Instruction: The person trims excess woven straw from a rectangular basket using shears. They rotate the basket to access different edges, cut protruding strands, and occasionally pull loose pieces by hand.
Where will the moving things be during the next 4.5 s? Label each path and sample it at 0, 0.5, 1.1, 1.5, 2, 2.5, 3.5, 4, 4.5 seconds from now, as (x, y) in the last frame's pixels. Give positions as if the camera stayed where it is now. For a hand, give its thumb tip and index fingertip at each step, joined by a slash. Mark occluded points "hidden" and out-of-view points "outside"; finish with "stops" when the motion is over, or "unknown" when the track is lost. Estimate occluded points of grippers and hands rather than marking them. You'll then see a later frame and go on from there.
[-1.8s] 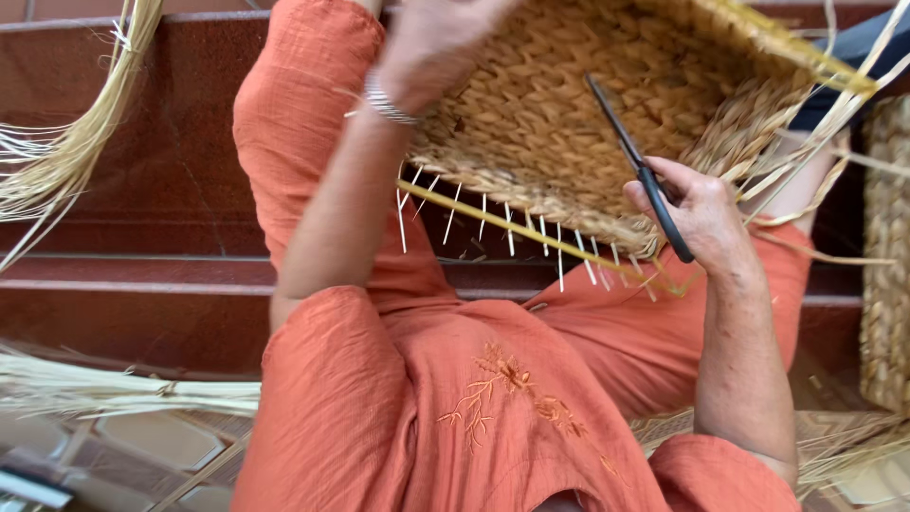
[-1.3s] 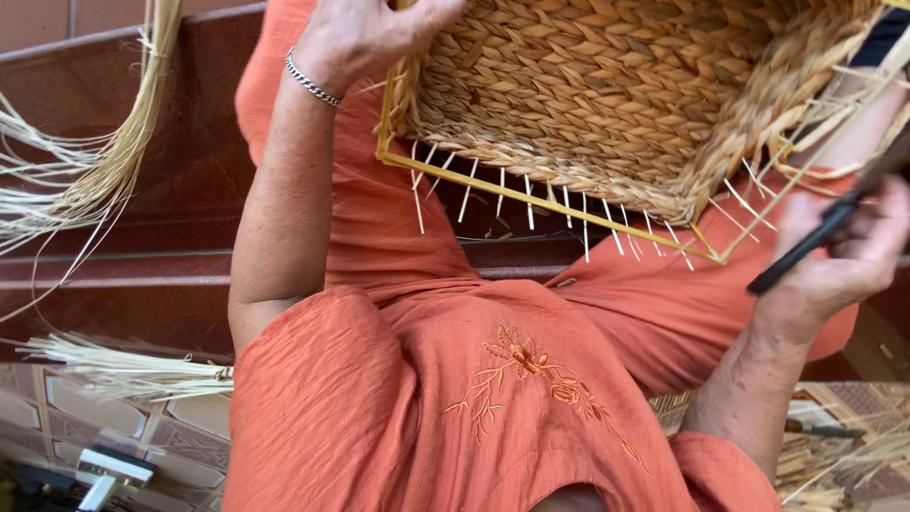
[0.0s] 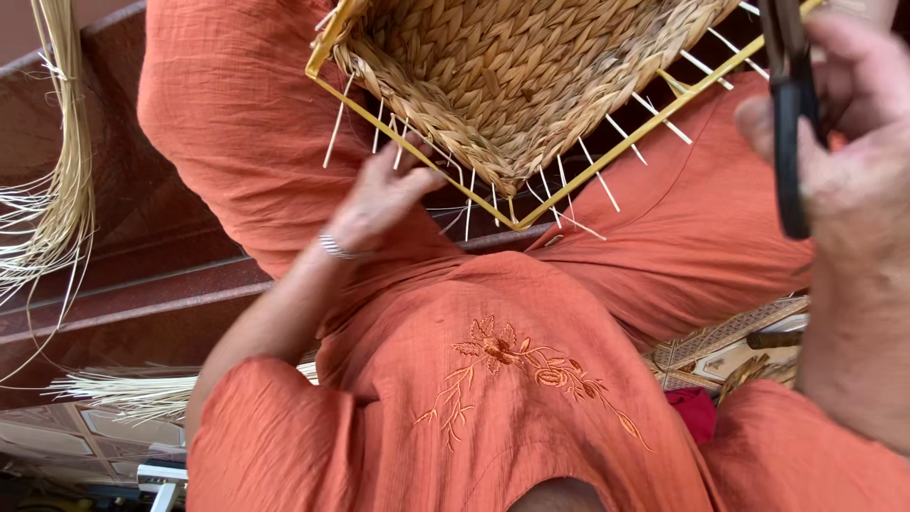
woven straw basket with yellow wire frame: (519, 50) (526, 49) (531, 73) (511, 64) (509, 64) (510, 63) (498, 56) (509, 55) (504, 70)
large black-handled shears: (786, 71) (779, 61) (762, 46) (779, 162) (719, 158) (674, 150) (719, 147) (696, 141) (707, 153)
left hand: (427, 172)/(409, 136) (401, 12)/outside (434, 198)/(430, 173) (603, 112)/(582, 112) (626, 110)/(623, 107) (627, 102)/(623, 99) (632, 99)/(626, 101) (632, 96)/(628, 97) (615, 60)/(614, 58)
right hand: (762, 123)/(810, 62) (748, 61)/(809, 29) outside (767, 234)/(812, 154) (705, 213)/(762, 159) (682, 183)/(720, 152) (703, 206)/(774, 148) (699, 177)/(752, 160) (701, 158)/(720, 195)

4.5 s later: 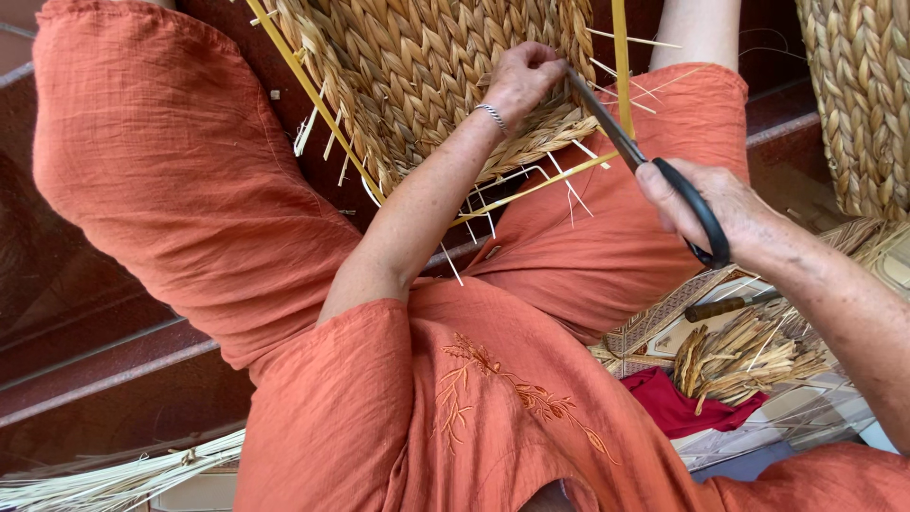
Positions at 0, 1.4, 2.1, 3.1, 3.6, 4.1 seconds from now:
woven straw basket with yellow wire frame: (448, 64) (442, 22) outside outside outside outside
large black-handled shears: (643, 164) (615, 124) outside outside outside (588, 36)
left hand: (556, 63)/(555, 61) (570, 60)/(563, 67) outside unknown
right hand: (640, 169)/(652, 202) (625, 85)/(620, 150) (625, 2)/(588, 27) outside outside/(561, 3) (588, 48)/(569, 59)

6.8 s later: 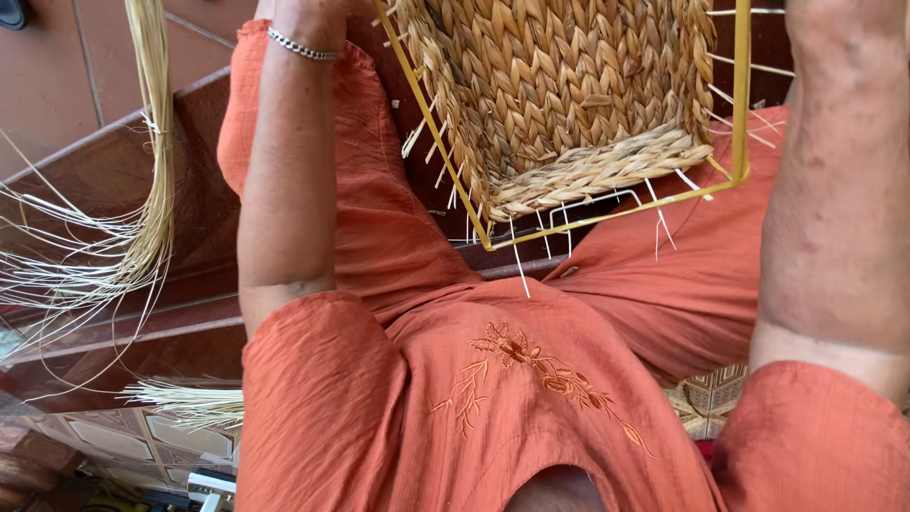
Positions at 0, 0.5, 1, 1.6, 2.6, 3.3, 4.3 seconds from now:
woven straw basket with yellow wire frame: hidden hidden outside outside (598, 84) outside outside
large black-handled shears: hidden hidden outside (830, 78) (908, 98) (791, 59) (793, 68)

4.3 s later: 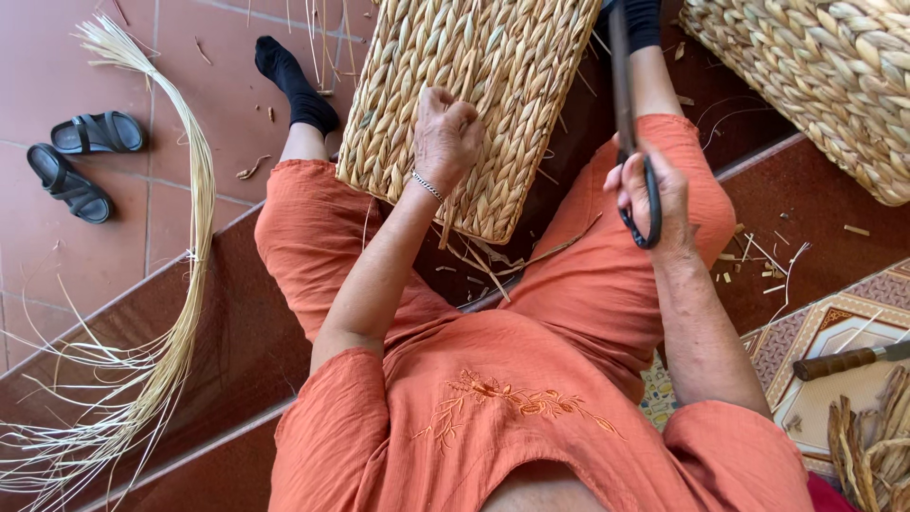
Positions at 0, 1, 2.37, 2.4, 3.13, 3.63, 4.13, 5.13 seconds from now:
woven straw basket with yellow wire frame: (469, 100) (455, 152) (455, 152) (455, 152) (444, 123) (462, 115) (465, 101) (533, 130)
large black-handled shears: (628, 142) (589, 145) (600, 152) (595, 156) (601, 92) (637, 79) (603, 114) (538, 265)
left hand: (480, 126)/(472, 122) (476, 113)/(447, 71) (301, 136)/(293, 125) (300, 144)/(292, 133) (309, 109)/(323, 90) unknown
right hand: (632, 158)/(619, 140) (605, 162)/(573, 153) (578, 161)/(586, 148) (574, 166)/(583, 153) (568, 96)/(596, 63) (609, 82)/(614, 55) (576, 121)/(582, 100) (519, 293)/(532, 254)

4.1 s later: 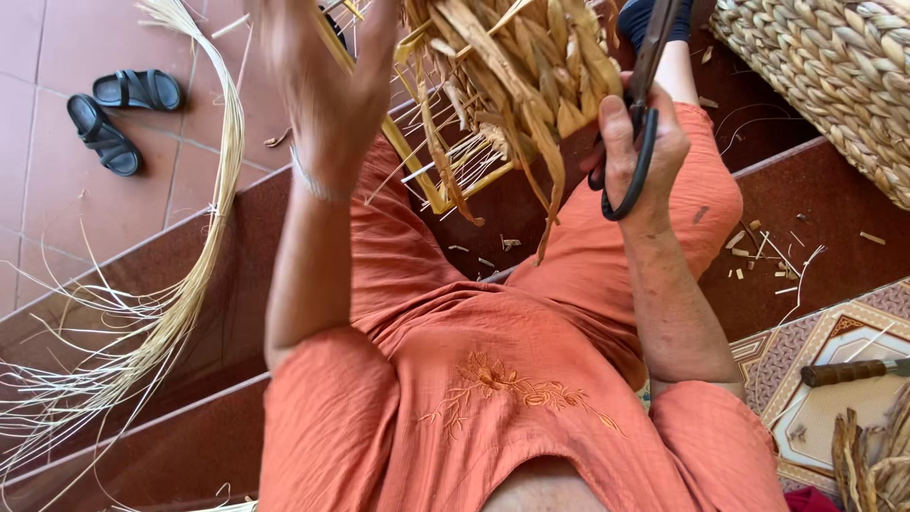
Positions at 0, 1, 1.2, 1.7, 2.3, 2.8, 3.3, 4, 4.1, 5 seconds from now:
woven straw basket with yellow wire frame: (498, 78) (567, 110) (574, 128) (539, 153) (572, 139) (572, 131) (559, 139) (563, 128) (560, 128) (552, 115)
large black-handled shears: (640, 100) (559, 251) (765, 221) (712, 174) (745, 185) (713, 209) (691, 158) (632, 185) (619, 189) (550, 179)
right hand: (612, 104)/(619, 85) (537, 277)/(554, 239) (740, 235)/(733, 205) (664, 211)/(711, 181) (691, 190)/(751, 167) (659, 217)/(716, 193) (620, 181)/(713, 141) (600, 229)/(655, 165) (594, 238)/(641, 171) (550, 219)/(574, 163)

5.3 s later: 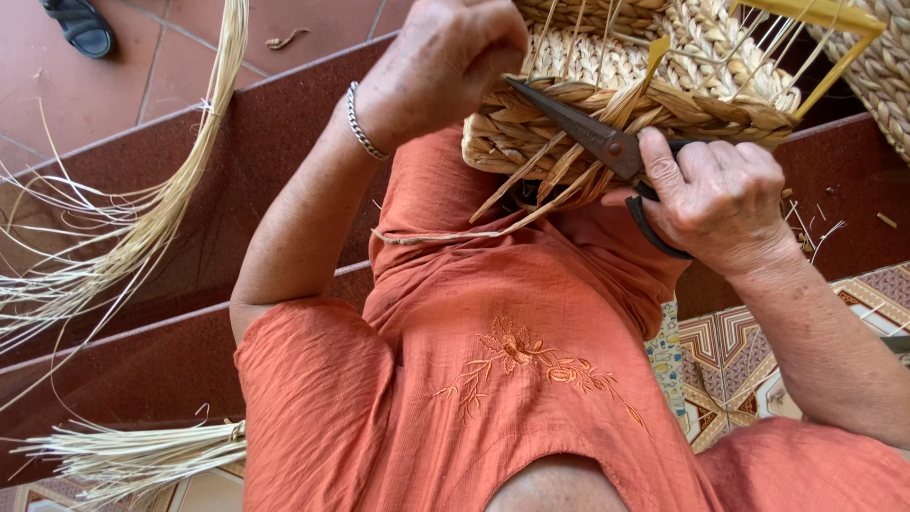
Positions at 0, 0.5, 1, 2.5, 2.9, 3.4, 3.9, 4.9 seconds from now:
woven straw basket with yellow wire frame: (640, 78) (626, 95) (626, 93) (619, 93) (621, 93) (621, 103) (621, 106) (627, 118)
large black-handled shears: (619, 151) (643, 204) (609, 210) (588, 196) (589, 198) (608, 245) (601, 241) (712, 287)
left hand: (511, 52)/(506, 58) (477, 155)/(480, 139) (488, 169)/(481, 163) (488, 168)/(479, 173) (488, 173)/(480, 175) (490, 171)/(475, 168) (488, 177)/(476, 177) (599, 209)/(567, 117)
right hand: (609, 197)/(654, 133) (639, 239)/(671, 186) (612, 241)/(633, 189) (594, 222)/(615, 168) (589, 232)/(618, 173) (624, 266)/(601, 240) (614, 254)/(588, 246) (724, 337)/(690, 268)

